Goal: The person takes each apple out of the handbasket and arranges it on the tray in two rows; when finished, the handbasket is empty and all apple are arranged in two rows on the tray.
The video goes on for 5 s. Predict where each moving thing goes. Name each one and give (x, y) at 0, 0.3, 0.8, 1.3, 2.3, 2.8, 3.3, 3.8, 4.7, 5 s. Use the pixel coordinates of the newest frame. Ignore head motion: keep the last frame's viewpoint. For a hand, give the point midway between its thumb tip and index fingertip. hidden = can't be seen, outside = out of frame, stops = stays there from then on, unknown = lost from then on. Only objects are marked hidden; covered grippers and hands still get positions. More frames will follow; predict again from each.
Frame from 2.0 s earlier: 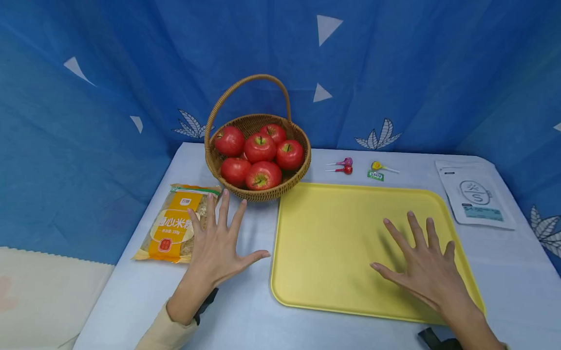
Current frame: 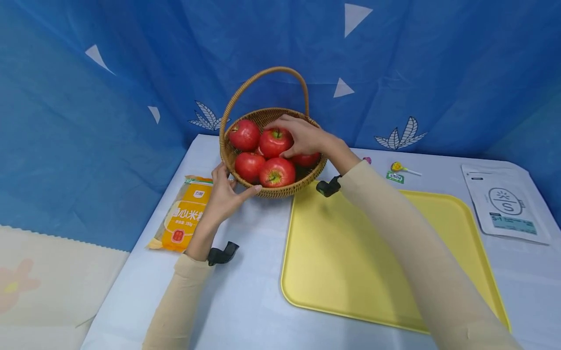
red apple: (276, 142) (297, 141) (338, 194) (326, 210) stops
red apple: (277, 173) (277, 173) (277, 173) (277, 173) (277, 173) (277, 173) (331, 162) (366, 212) stops
right hand: (272, 143) (293, 143) (336, 196) (323, 213) (276, 175) (274, 176) (334, 164) (372, 209) (364, 194) (331, 158)

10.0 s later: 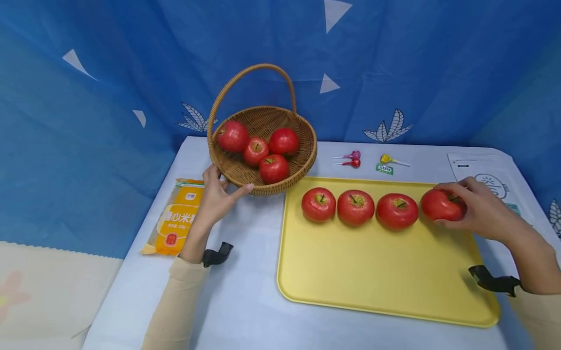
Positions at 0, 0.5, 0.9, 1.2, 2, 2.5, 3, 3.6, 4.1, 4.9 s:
red apple: (273, 168) (273, 168) (273, 168) (273, 168) (269, 169) (268, 171) (308, 187) (321, 246) (322, 241) (322, 241)
red apple: (284, 142) (284, 142) (284, 142) (284, 142) (284, 142) (284, 142) (284, 142) (284, 142) (284, 142) (266, 167)
right hand: (442, 209) (434, 213) (394, 186) (327, 165) (263, 173) (264, 172) (301, 193) (314, 256) (308, 238) (261, 164)

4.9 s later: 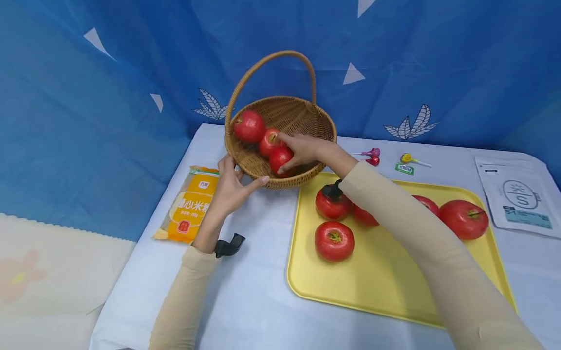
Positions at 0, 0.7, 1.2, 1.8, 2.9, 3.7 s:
red apple: (281, 160) (305, 140) (380, 215) (379, 243) stops
right hand: (276, 157) (299, 144) (372, 223) (373, 248) (308, 158) (255, 116)

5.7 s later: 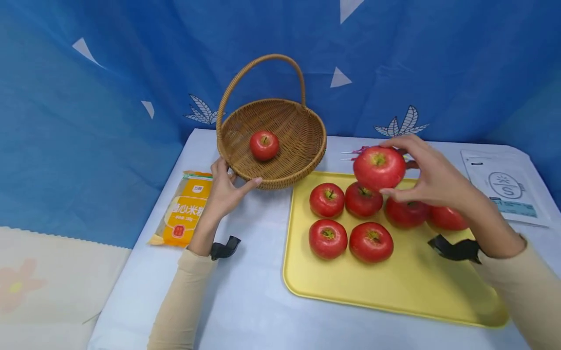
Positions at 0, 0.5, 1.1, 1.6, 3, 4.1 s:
red apple: hidden (423, 239) (419, 248) (418, 250) hidden hidden

